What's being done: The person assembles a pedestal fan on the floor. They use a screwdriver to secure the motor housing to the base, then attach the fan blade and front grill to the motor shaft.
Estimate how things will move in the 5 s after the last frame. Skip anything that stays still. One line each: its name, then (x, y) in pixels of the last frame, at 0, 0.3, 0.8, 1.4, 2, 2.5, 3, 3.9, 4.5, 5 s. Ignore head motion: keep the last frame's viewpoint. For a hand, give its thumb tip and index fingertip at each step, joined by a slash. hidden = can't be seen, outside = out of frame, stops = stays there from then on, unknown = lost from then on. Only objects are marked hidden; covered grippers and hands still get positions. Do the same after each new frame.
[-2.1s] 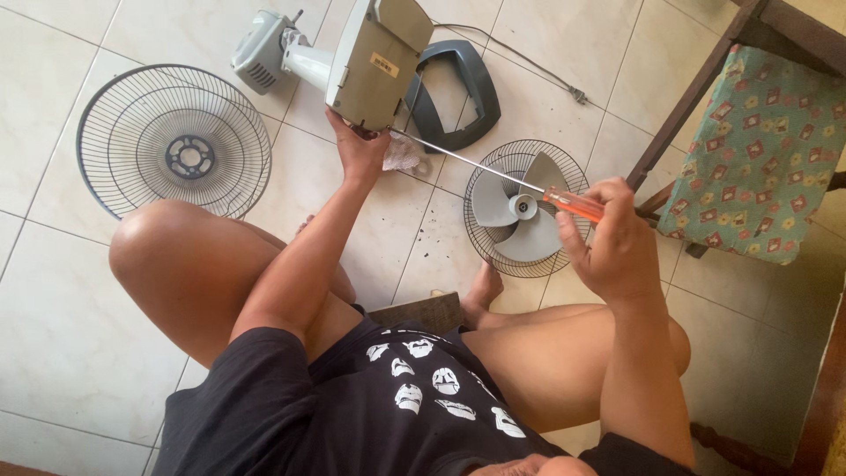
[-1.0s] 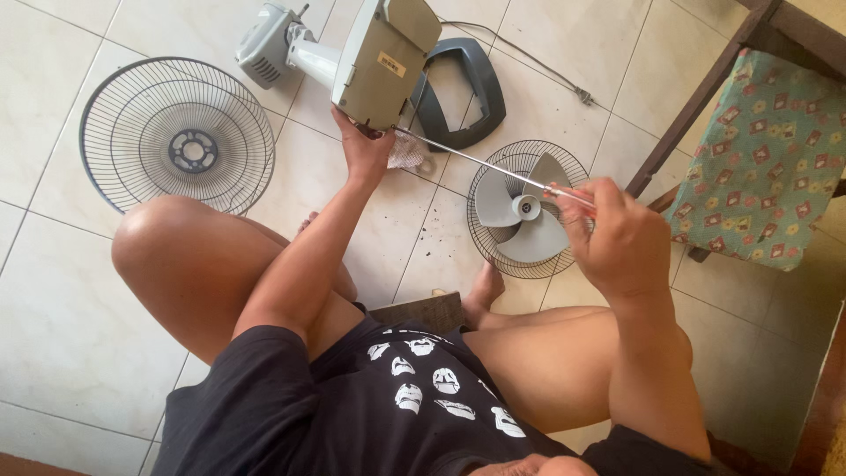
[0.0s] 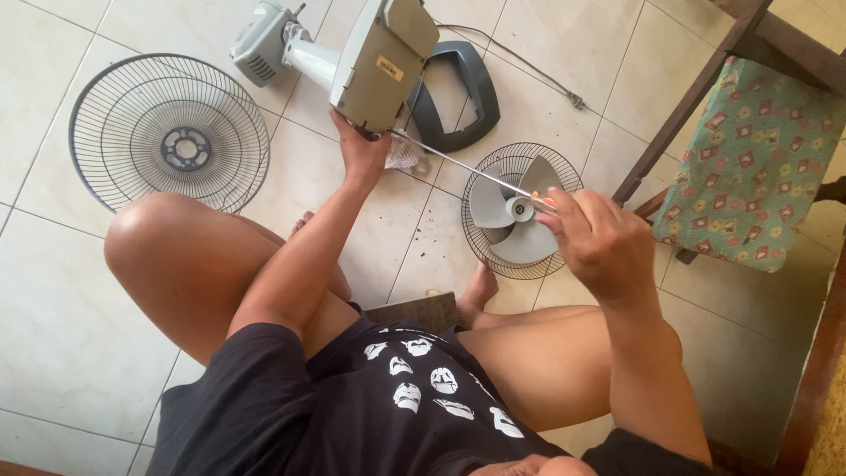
orange-handled long screwdriver: (516, 189) (512, 184) (516, 189) (501, 199) (500, 194) (507, 187) (510, 186) (510, 183) (512, 179) (504, 181)
left hand: (386, 131)/(338, 97) (385, 133)/(336, 100) (385, 136)/(332, 99) (383, 135)/(336, 98) (385, 131)/(337, 100) (383, 129)/(338, 97) (383, 125)/(337, 100) (381, 115)/(339, 88) (380, 119)/(338, 90) (383, 116)/(379, 122)
right hand: (540, 211)/(554, 192) (539, 206)/(558, 188) (536, 203)/(546, 196) (523, 216)/(534, 211) (521, 215)/(529, 197) (540, 214)/(539, 200) (536, 188)/(548, 195) (544, 205)/(563, 191) (540, 184)/(548, 181) (528, 202)/(533, 181)

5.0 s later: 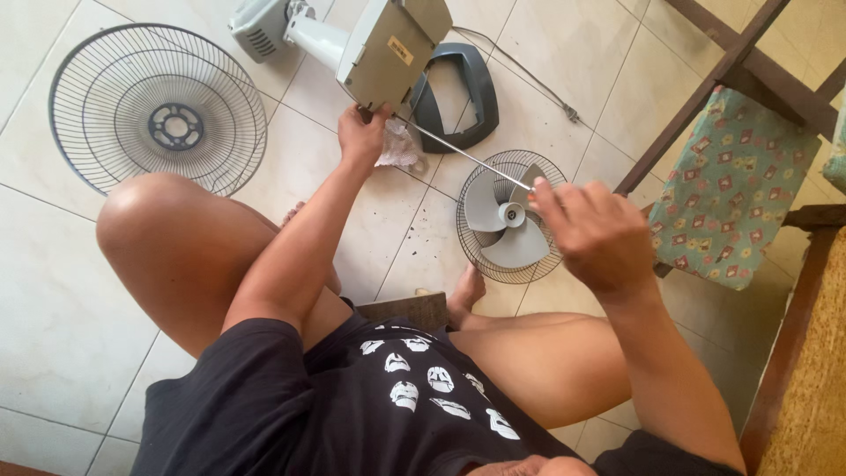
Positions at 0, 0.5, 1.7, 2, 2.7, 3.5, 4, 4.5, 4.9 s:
orange-handled long screwdriver: (513, 180) (523, 176) (505, 180) (506, 183) (501, 176) (495, 179) (499, 169) (515, 194) (492, 176)
left hand: (385, 109)/(381, 114) (385, 107)/(385, 117) (388, 115)/(385, 118) (384, 104)/(384, 107) (384, 104)/(382, 105) (386, 112)/(379, 100) (384, 109)/(381, 105) (383, 106)/(374, 101) (375, 92)/(370, 108)
right hand: (535, 201)/(542, 181) (541, 183)/(553, 183) (528, 194)/(537, 193) (524, 195)/(534, 198) (518, 192)/(530, 198) (522, 198)/(530, 196) (513, 181)/(527, 191) (540, 215)/(552, 216) (506, 215)/(500, 210)

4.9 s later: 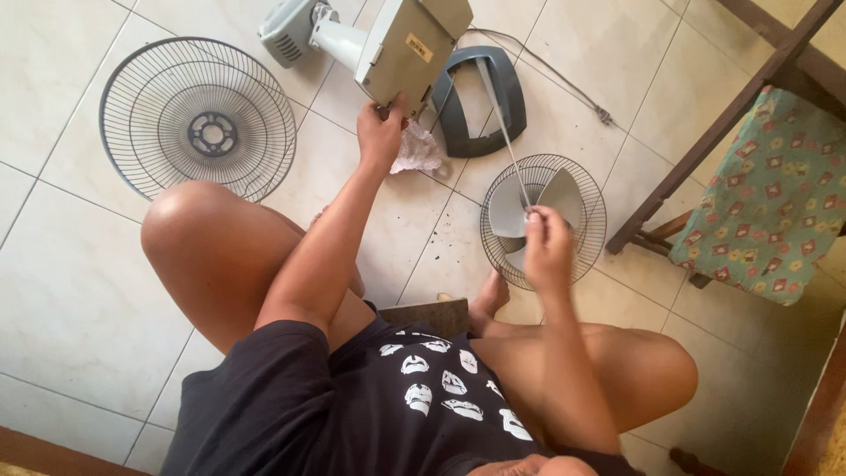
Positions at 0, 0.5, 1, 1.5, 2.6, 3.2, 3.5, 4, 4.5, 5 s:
orange-handled long screwdriver: (518, 178) (458, 195) (461, 209) (452, 205) (465, 212) stops
light grey fan body with motor: (406, 46) (403, 37) (400, 19) (388, 17) (381, 15) (367, 12) (367, 11) (377, 5) (393, 7) (410, 27)
dark plastic fan base frame: (477, 100) (477, 100) (477, 100) (477, 100) (477, 100) (493, 96) (492, 100) (525, 69) (573, 5) outside
left hand: (402, 94)/(398, 109) (395, 77)/(401, 92) (392, 56)/(403, 75) (388, 74)/(409, 90) (386, 80)/(405, 98) (380, 80)/(372, 104) (386, 78)/(336, 63) (396, 70)/(330, 48) (398, 61)/(339, 50) (414, 79)/(350, 30)
right hand: (533, 217)/(528, 212) (451, 224)/(457, 218) (443, 228)/(453, 224) (433, 231)/(438, 232) (460, 140)/(459, 143) (447, 144)/(472, 129) (449, 139)/(478, 124) (474, 134)/(501, 112) (516, 103)/(537, 68) (540, 53)/(537, 24)

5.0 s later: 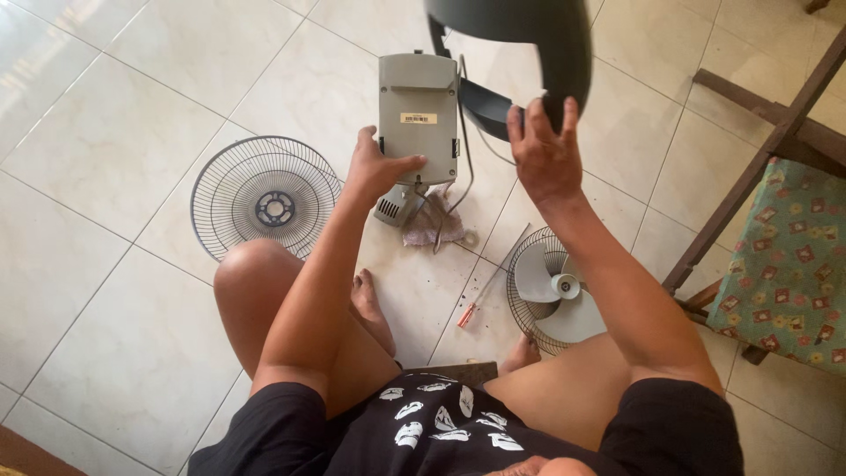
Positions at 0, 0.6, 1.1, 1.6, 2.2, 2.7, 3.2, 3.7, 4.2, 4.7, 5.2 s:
light grey fan body with motor: (418, 122) (423, 110) (416, 115) (421, 120) (409, 86) (412, 91) (410, 99) stops
dark plastic fan base frame: (513, 56) (465, 46) (435, 70) (429, 74) (413, 76) (421, 82) (422, 76) (407, 74) (405, 61) (408, 54) (417, 60)
grey power cord with plug: (465, 139) (465, 139) (465, 139) (465, 139) (465, 139) (465, 139) (465, 139) (465, 139) (471, 11) (458, 36) (505, 43)
left hand: (422, 159)/(373, 129) (422, 147)/(404, 96) (371, 87)/(403, 97) (450, 132)/(416, 98) (416, 86)/(414, 84) (415, 105)/(422, 124) (397, 119)/(411, 133) (401, 118)/(408, 130) (417, 122)/(413, 138) (425, 124)/(423, 135) (423, 123)/(421, 138)
right hand: (524, 129)/(518, 108) (508, 109)/(506, 94) (521, 131)/(488, 121) (517, 141)/(484, 122) (504, 137)/(464, 116) (497, 150)/(459, 135) (488, 151)/(450, 133) (439, 230)/(442, 228) (457, 21)/(472, 29) outside/(478, 1) unknown

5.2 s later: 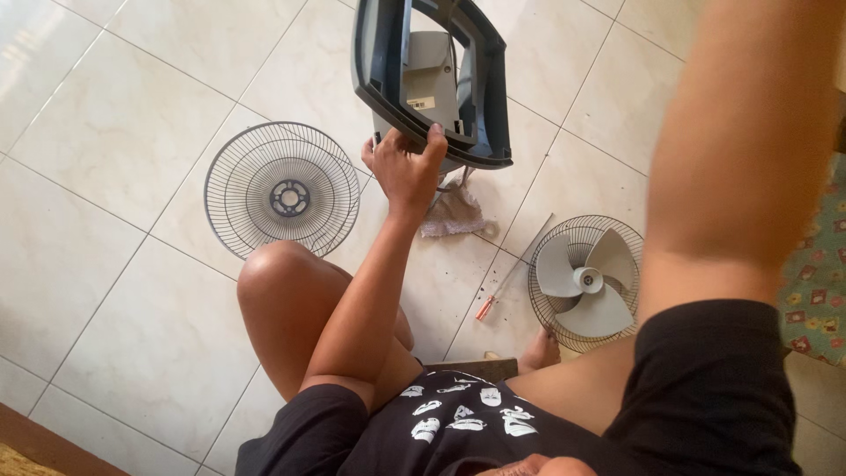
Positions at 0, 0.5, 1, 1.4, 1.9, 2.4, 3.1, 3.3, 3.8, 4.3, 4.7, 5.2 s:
light grey fan body with motor: (424, 100) (425, 100) (431, 105) (427, 104) (424, 105) (429, 106) (432, 109) (434, 111) (439, 111) (448, 116) (435, 107) (451, 120)
dark plastic fan base frame: (434, 73) (434, 72) (439, 76) (438, 73) (434, 78) (440, 81) (443, 89) (443, 89) (473, 93) (465, 104) (455, 114) (460, 111)
grey power cord with plug: (526, 36) (595, 49) (541, 116) (602, 211) (514, 61) (603, 86) (541, 165) (526, 220) stops
left hand: (438, 128)/(435, 142) (436, 129)/(434, 141) (442, 135)/(435, 147) (439, 137)/(433, 146) (439, 135)/(435, 149) (442, 141)/(440, 148) (441, 146)/(439, 144) (444, 149)/(442, 146) (441, 150)/(390, 121) (399, 117)/(390, 110) (382, 113)/(390, 104) (355, 105)/(410, 113)

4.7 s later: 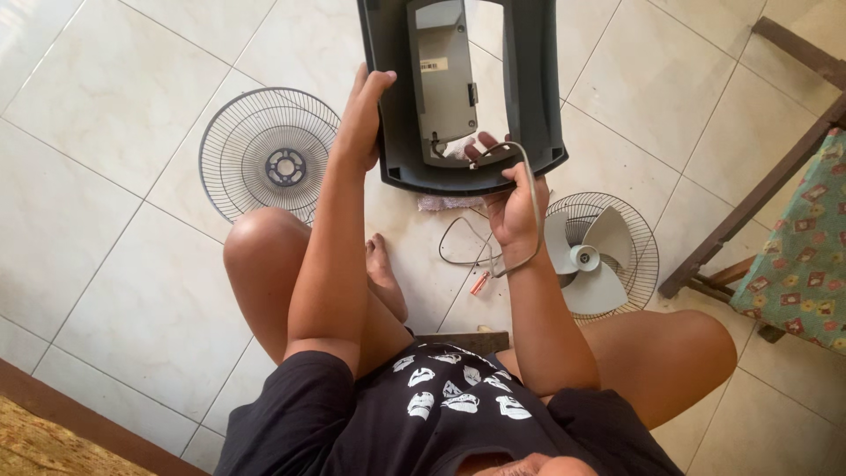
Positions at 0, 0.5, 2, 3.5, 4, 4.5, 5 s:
light grey fan body with motor: (442, 71) (458, 85) (456, 80) (449, 78) (449, 79) (451, 73) (452, 73)
dark plastic fan base frame: (463, 79) (468, 76) (471, 90) (468, 90) (471, 93) (456, 75) (448, 57)
left hand: (384, 77)/(393, 67) (355, 68)/(415, 77) (393, 107)/(400, 66) (394, 101)/(392, 73) (393, 102)/(398, 74) (357, 84)/(394, 93) (448, 152)/(446, 140)
right hand: (509, 167)/(504, 137) (513, 156)/(506, 139) (485, 183)/(494, 164) (609, 162)/(564, 120) (505, 180)/(538, 170) (520, 143)/(540, 153) (508, 132)/(534, 134)

